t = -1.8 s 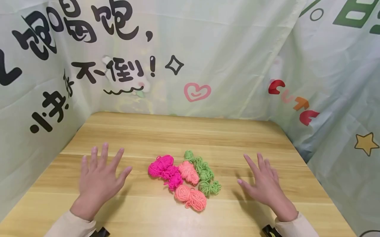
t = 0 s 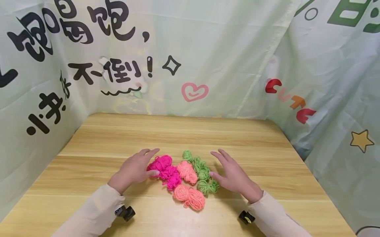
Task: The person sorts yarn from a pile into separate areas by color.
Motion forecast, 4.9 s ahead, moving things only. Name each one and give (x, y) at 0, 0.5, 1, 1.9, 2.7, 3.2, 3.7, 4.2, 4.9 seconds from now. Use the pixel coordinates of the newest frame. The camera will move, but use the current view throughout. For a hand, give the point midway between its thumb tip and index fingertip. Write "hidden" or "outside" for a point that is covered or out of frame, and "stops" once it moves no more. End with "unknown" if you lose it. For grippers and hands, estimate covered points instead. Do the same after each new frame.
large magenta yarn skein: (160, 165) (160, 164) (159, 165) (145, 164) stops
small magenta yarn bundle: (169, 172) (169, 172) (169, 172) (169, 172) (169, 172) (169, 172) (162, 173) (160, 173) (160, 168)
large coral yarn skein: (189, 197) (189, 197) (189, 197) (189, 197) (189, 197) (182, 197) (179, 198) (175, 197) (175, 197)
left hand: (161, 162) (161, 170) (159, 169) (146, 169) (144, 170) (145, 170) (145, 170) (145, 170) (148, 167)
right hand: (214, 163) (205, 160) (199, 160) (184, 161) (168, 164) (163, 171) (162, 179) (162, 176) (162, 169)

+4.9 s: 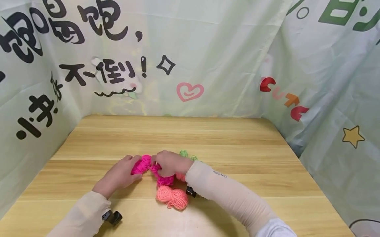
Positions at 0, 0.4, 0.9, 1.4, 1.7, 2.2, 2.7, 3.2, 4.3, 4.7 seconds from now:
large magenta yarn skein: (141, 165) (142, 164) (143, 164) (143, 164) (142, 165) (143, 164) (143, 164) (143, 163) (146, 160) (150, 158)
small magenta yarn bundle: (156, 169) (157, 164) (158, 159) (162, 153) (164, 151) (170, 147) (177, 143) (185, 139) (199, 136) (204, 136)
left hand: (144, 168) (145, 168) (145, 168) (145, 168) (145, 168) (145, 168) (145, 167) (144, 166) (147, 162) (152, 159)
right hand: (158, 170) (158, 167) (160, 162) (163, 155) (165, 153) (170, 149) (177, 145) (185, 142) (200, 138) (205, 137)

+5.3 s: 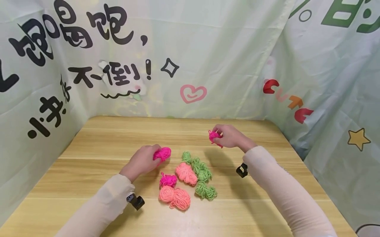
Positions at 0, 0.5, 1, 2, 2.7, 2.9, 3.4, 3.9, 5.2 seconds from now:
large magenta yarn skein: (162, 155) (167, 153) (173, 149) (190, 142) (199, 141) (201, 140) (207, 141) (214, 143) (222, 142)
small magenta yarn bundle: (215, 136) (222, 138) (227, 138) (233, 138) (238, 140) (240, 139) (244, 139) (248, 139) (250, 141)
left hand: (163, 156) (169, 153) (175, 148) (194, 140) (203, 139) (205, 138) (211, 139) (218, 141) (224, 142)
right hand: (216, 138) (224, 138) (228, 139) (235, 139) (240, 140) (242, 139) (246, 139) (251, 138) (255, 142)

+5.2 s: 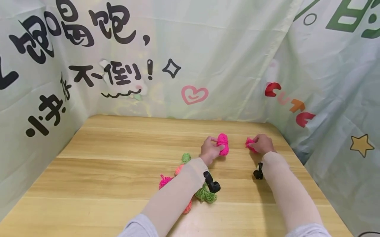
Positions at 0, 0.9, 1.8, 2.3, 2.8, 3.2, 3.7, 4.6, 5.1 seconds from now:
large magenta yarn skein: (223, 144) (231, 145) (242, 146) stops
left hand: (225, 144) (234, 145) (253, 149) (248, 140) (243, 136) (232, 132) (215, 128) (187, 142) (171, 153)
right hand: (255, 145) (255, 144) (258, 138) (259, 138) (259, 136) (257, 132) (250, 131) (227, 139) (207, 149)

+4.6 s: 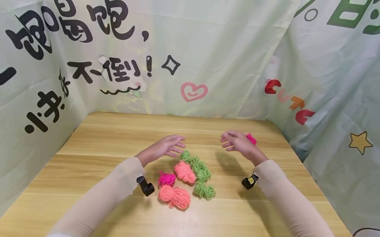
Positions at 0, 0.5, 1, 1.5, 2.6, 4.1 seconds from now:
small magenta yarn bundle: (167, 180) (167, 180) (167, 180) (167, 180) (163, 183) (168, 170)
large coral yarn skein: (175, 197) (175, 197) (175, 197) (173, 198) (163, 201) (164, 202)
left hand: (186, 139) (170, 149) (167, 181) (171, 198) (158, 199) (159, 199)
right hand: (226, 137) (206, 146) (187, 156) (174, 167) (163, 183) (168, 173)

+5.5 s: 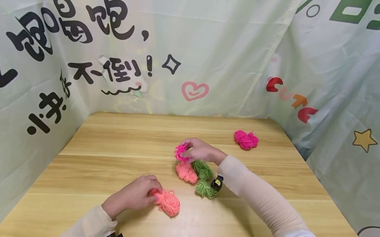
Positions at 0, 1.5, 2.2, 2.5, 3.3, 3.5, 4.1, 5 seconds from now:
small magenta yarn bundle: (182, 153) (210, 142) (221, 142) (224, 142) (230, 143) (231, 143) (234, 142) (238, 141)
right hand: (182, 154) (211, 142) (223, 142) (226, 143) (233, 142) (233, 142) (237, 143) (242, 140)

